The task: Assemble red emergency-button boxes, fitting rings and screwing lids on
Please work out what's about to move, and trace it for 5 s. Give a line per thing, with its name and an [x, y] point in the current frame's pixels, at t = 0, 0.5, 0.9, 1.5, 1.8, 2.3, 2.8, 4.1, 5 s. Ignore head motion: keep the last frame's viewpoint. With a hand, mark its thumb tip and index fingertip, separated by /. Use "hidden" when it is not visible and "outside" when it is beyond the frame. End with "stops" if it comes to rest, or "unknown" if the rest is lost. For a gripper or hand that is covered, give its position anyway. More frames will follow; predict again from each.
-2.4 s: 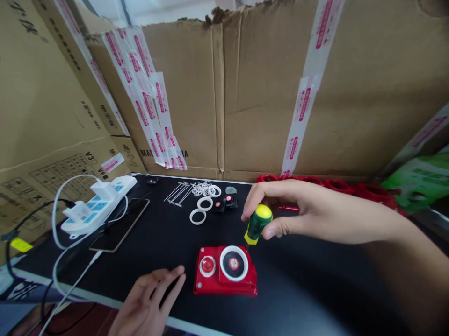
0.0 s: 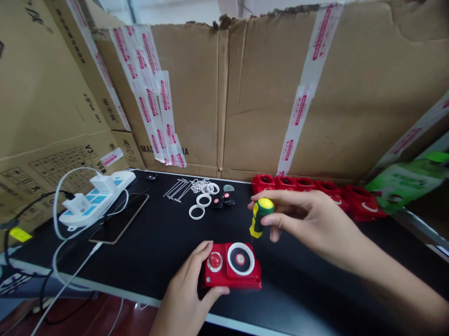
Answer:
red emergency-button box with white ring: [232, 266] [219, 257] [205, 250] [207, 253] [208, 253] [206, 253] [207, 252] [194, 252] [182, 254]
green and yellow screwdriver: [260, 219] [246, 209] [234, 202] [244, 198] [213, 176] hidden hidden [229, 211] [186, 219]
left hand: [211, 280]/[210, 247] [201, 278]/[203, 247] [198, 276]/[195, 242] [199, 281]/[200, 247] [199, 280]/[199, 247] [204, 279]/[199, 246] [205, 280]/[199, 245] [184, 269]/[184, 242] [179, 273]/[184, 243]
right hand: [257, 218]/[249, 205] [251, 205]/[240, 194] [241, 193]/[231, 185] [249, 179]/[245, 185] [207, 180]/[209, 181] [203, 189]/[205, 181] [203, 190]/[204, 184] [220, 217]/[215, 217] [192, 224]/[188, 223]

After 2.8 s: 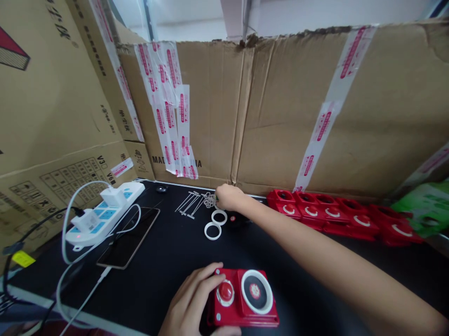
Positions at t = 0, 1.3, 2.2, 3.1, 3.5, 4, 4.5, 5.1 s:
red emergency-button box with white ring: [245, 298] [225, 289] [217, 291] [223, 296] [223, 294] stops
green and yellow screwdriver: hidden [252, 236] [202, 242] [284, 277] [276, 290] [262, 309] [255, 309] [262, 302]
left hand: [230, 323]/[223, 279] [203, 305]/[204, 272] [200, 312]/[206, 274] [224, 303]/[221, 270] stops
right hand: [216, 206]/[217, 199] [243, 242]/[237, 242] [209, 248]/[204, 245] [272, 282]/[266, 283] [265, 298]/[261, 299] [259, 314]/[258, 316] [250, 307]/[249, 309] outside/[248, 292]

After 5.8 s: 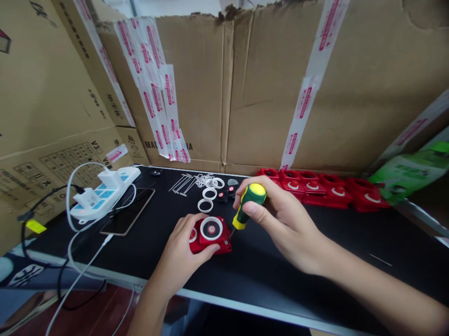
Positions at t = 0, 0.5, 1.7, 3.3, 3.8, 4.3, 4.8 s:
red emergency-button box with white ring: [210, 235] [210, 236] [210, 236] [220, 237] [230, 231] [230, 232] [238, 220]
green and yellow screwdriver: [247, 207] [239, 213] [241, 215] [242, 211] [261, 210] [264, 201] [266, 195]
small metal screw: [229, 243] [227, 244] [228, 242] [238, 244] [249, 236] [253, 228] [256, 222]
left hand: [211, 242]/[209, 219] [210, 242]/[208, 220] [210, 242]/[208, 221] [227, 248]/[230, 223] [237, 248]/[249, 221] [238, 248]/[248, 222] [245, 234]/[254, 211]
right hand: [241, 201]/[237, 198] [230, 210]/[228, 203] [232, 221]/[229, 207] [232, 202]/[242, 209] [267, 211]/[256, 211] unknown

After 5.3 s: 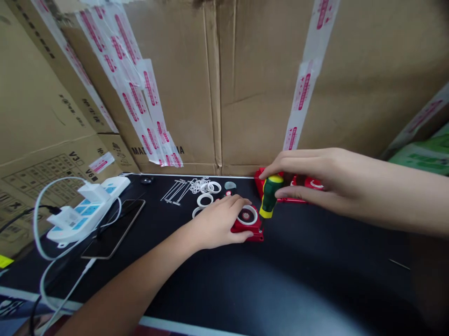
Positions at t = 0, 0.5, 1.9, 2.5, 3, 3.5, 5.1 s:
green and yellow screwdriver: [270, 197] [274, 199] [276, 196] [277, 199] [278, 201] [274, 201] [280, 202]
left hand: [254, 236]/[252, 207] [253, 234]/[255, 206] [251, 231]/[257, 212] [249, 230]/[255, 214] [251, 231]/[256, 212] [251, 230]/[256, 212] [247, 225]/[249, 202]
right hand: [277, 192]/[265, 190] [266, 193]/[283, 187] [291, 191]/[269, 184] unknown

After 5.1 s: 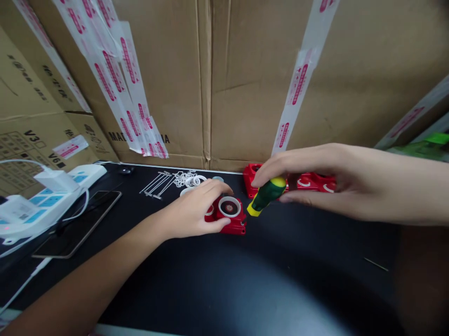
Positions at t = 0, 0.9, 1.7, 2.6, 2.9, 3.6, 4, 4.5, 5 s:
green and yellow screwdriver: [265, 197] [261, 190] [259, 193] [259, 191] [257, 187] [256, 196] [260, 197] [256, 190] [249, 194]
left hand: [230, 221]/[234, 197] [230, 222]/[230, 210] [229, 220]/[230, 211] [226, 227]/[230, 208] stops
right hand: [278, 197]/[260, 190] [266, 190]/[264, 183] [273, 187]/[254, 189] [272, 190]/[249, 181] [257, 181]/[254, 180] [283, 194]/[267, 170] [278, 199]/[251, 195] [272, 178]/[253, 175] [249, 183]/[238, 179]

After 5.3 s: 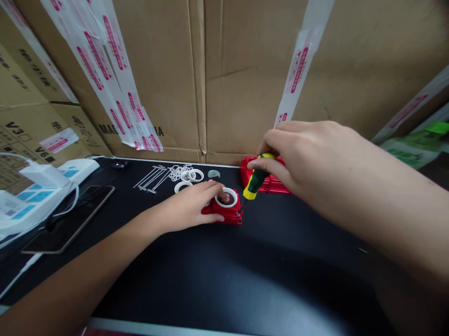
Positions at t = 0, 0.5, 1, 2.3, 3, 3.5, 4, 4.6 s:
red emergency-button box with white ring: [221, 205] [222, 207] [221, 206] [225, 208] [236, 231] [221, 229] [217, 226] [217, 226]
green and yellow screwdriver: [256, 179] [248, 184] [246, 180] [253, 184] [281, 221] [310, 218] [279, 209] [273, 215]
small metal screw: [239, 215] [238, 216] [236, 215] [242, 217] [256, 247] [241, 241] stops
left hand: [225, 218]/[224, 201] [224, 219]/[227, 200] [226, 218]/[227, 200] [229, 219]/[229, 201] [241, 254]/[244, 224] [227, 256]/[229, 220] [172, 170]/[175, 167] [162, 156]/[165, 156]
right hand: [251, 170]/[265, 172] [261, 187]/[229, 170] [254, 180]/[237, 168] [255, 187]/[240, 171] [319, 253]/[278, 214] [285, 175]/[268, 184] [287, 174]/[275, 188] [271, 192]/[272, 199]

